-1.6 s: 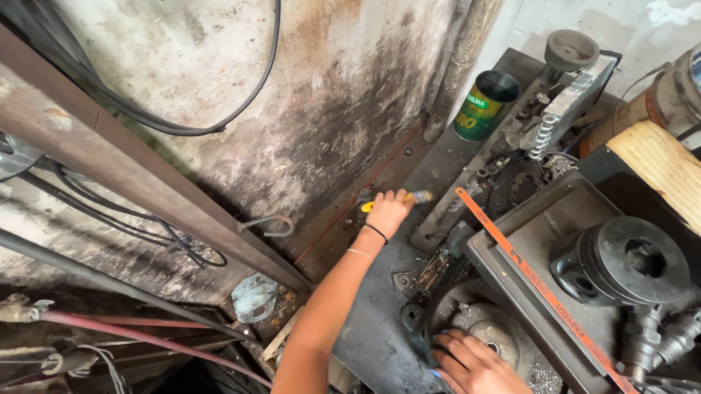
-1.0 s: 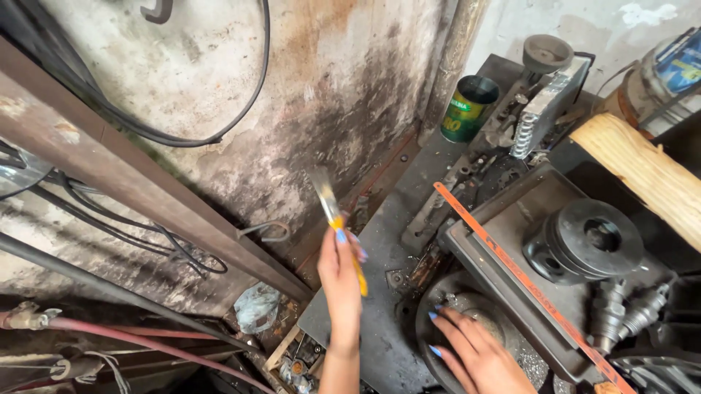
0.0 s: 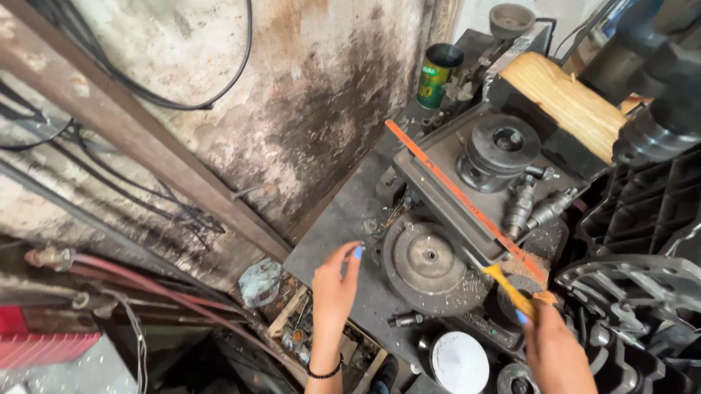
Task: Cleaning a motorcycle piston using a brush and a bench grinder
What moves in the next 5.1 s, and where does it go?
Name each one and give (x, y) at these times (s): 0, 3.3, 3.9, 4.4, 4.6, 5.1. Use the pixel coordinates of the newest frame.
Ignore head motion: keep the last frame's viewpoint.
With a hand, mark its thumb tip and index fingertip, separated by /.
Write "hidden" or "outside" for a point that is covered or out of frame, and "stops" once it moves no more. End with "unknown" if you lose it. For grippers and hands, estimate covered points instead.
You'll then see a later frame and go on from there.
yellow-handled paintbrush: (502, 278) (451, 265) (434, 316) outside outside outside
open green tin can: (437, 76) (331, 129) (317, 339) outside outside outside
left hand: (358, 252)/(360, 242) (327, 144)/(318, 140) (329, 352)/(313, 351) outside outside outside
right hand: (524, 323)/(533, 305) (479, 301)/(486, 280) (481, 361)/(473, 331) outside outside outside

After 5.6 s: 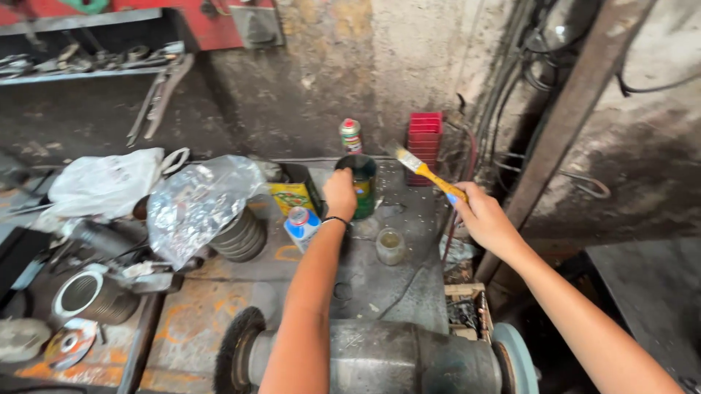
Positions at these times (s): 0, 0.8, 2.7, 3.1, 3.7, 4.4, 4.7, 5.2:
yellow-handled paintbrush: (429, 175) (700, 342) hidden outside outside outside outside outside
open green tin can: (358, 186) (344, 190) stops
small square metal plate with a hole: outside outside (699, 288) (688, 254) (674, 238) (685, 233) (683, 231) (672, 229)
left hand: (354, 188)/(349, 180) (517, 345)/(515, 306) (682, 298)/(693, 282) (687, 268)/(683, 243) (662, 254)/(675, 216) (674, 249)/(676, 212) (667, 246)/(687, 211) (659, 246)/(673, 202)
right hand: (456, 200)/(454, 190) outside unknown

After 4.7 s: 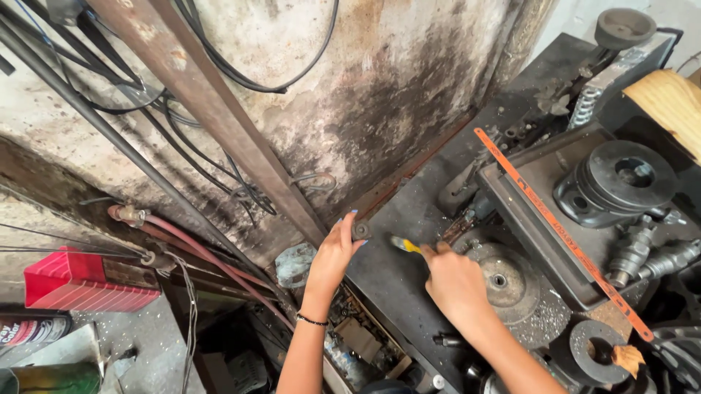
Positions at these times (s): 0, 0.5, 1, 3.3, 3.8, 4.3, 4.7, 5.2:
yellow-handled paintbrush: (411, 246) (418, 244) (399, 236) hidden hidden (553, 372) (637, 376) outside
small square metal plate with a hole: (360, 230) (355, 230) (348, 229) (584, 245) stops
left hand: (364, 242)/(353, 210) (362, 243)/(340, 207) (347, 231)/(352, 237) (441, 248)/(439, 226) (488, 214)/(492, 212) (511, 214)/(509, 216) (464, 218)/(459, 222) (546, 373)/(513, 383)

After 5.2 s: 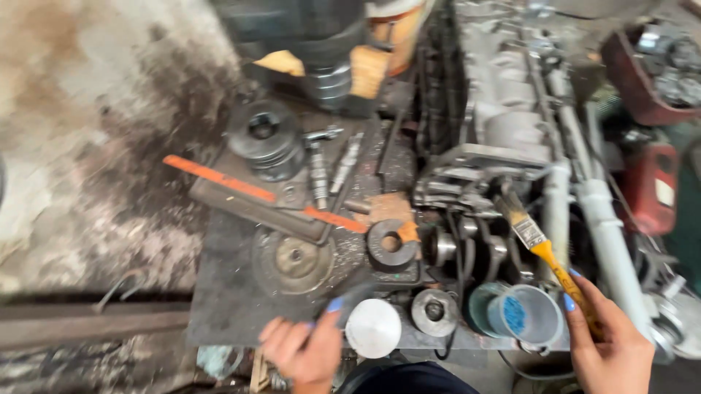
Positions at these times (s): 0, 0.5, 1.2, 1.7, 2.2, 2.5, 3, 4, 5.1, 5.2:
yellow-handled paintbrush: (544, 252) (658, 290) (502, 274) (506, 304) (499, 327) (491, 330) (529, 353) outside outside outside
dark motorcycle piston with a recessed crown: (435, 312) (435, 312) (435, 312) (435, 312) (434, 310) (441, 321) (450, 336) outside (396, 387) (402, 390)
curved black rubber strip: (356, 293) (509, 173) hidden hidden hidden hidden hidden hidden hidden hidden
left hand: (341, 301)/(327, 330) (567, 211)/(581, 179) (401, 339)/(397, 303) (457, 332)/(422, 288) (455, 326)/(408, 298) (457, 336)/(419, 306) (457, 353)/(432, 328) outside outside outside
right hand: (570, 303)/(578, 277) (665, 343)/(682, 327) (541, 321)/(539, 294) (542, 336)/(545, 315) (510, 330)/(519, 316) (499, 330)/(501, 311) (554, 348)/(564, 340) outside outside outside

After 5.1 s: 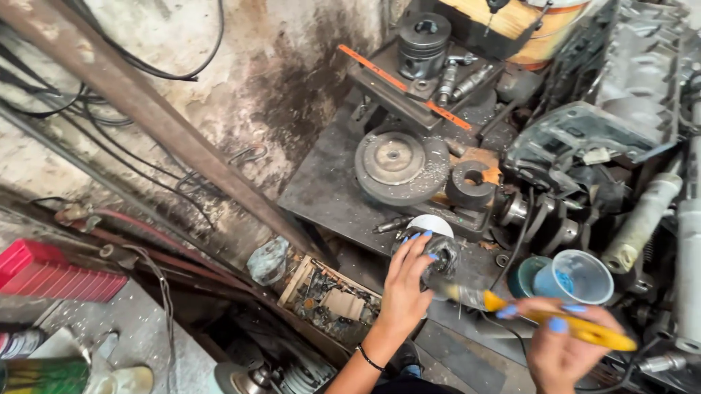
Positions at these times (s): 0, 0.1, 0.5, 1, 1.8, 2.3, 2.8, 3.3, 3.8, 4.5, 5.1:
yellow-handled paintbrush: (515, 308) (538, 295) (529, 292) (574, 270) (547, 300) (523, 307) (511, 257) (483, 243) (474, 232) stops
dark motorcycle piston with a recessed crown: (436, 258) (441, 261) (445, 257) (434, 244) (450, 244) (445, 239) (442, 237) (404, 264) (357, 324) outside outside
left hand: (425, 287)/(432, 264) (438, 283)/(432, 260) (450, 277)/(433, 247) (455, 270)/(406, 226) (437, 248)/(426, 233) (424, 242)/(435, 233) (453, 265)/(399, 228) (425, 281)/(387, 270) (396, 338)/(405, 343) outside outside
right hand: (555, 321)/(572, 313) (565, 300)/(583, 301) (584, 309)/(603, 300) (614, 285)/(637, 295) (589, 321)/(604, 329) (560, 310)/(568, 321) (510, 282)/(502, 256) (463, 276)/(458, 248) (474, 289)/(458, 253) (436, 377)/(421, 361) outside

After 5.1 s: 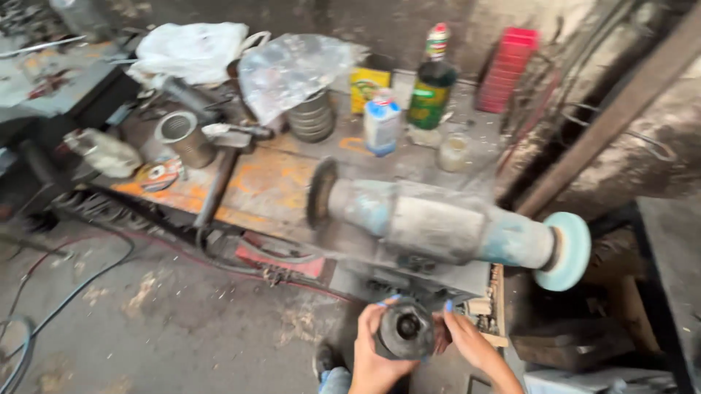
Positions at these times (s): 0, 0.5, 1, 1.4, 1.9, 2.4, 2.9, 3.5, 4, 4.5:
dark motorcycle piston with a recessed crown: (405, 332) (286, 325) (258, 287) (245, 268) (215, 262) (268, 283) (301, 269) (315, 286) (309, 285) (305, 259)
left hand: (420, 361)/(385, 307) (283, 345)/(276, 298) (246, 301)/(263, 263) (229, 278)/(257, 246) (202, 266)/(232, 242) (245, 280)/(282, 253) (272, 272)/(297, 257) (311, 288)/(308, 300) (287, 289)/(307, 288) (284, 266)/(312, 262)
right hand: (444, 307)/(425, 332) (424, 262)/(417, 266) (422, 269)/(423, 270) (418, 270)/(424, 273) (332, 298)/(336, 320) (250, 297)/(291, 286) (282, 278)/(332, 284) (294, 290)/(319, 311) (283, 292)/(333, 303) (278, 266)/(330, 268)

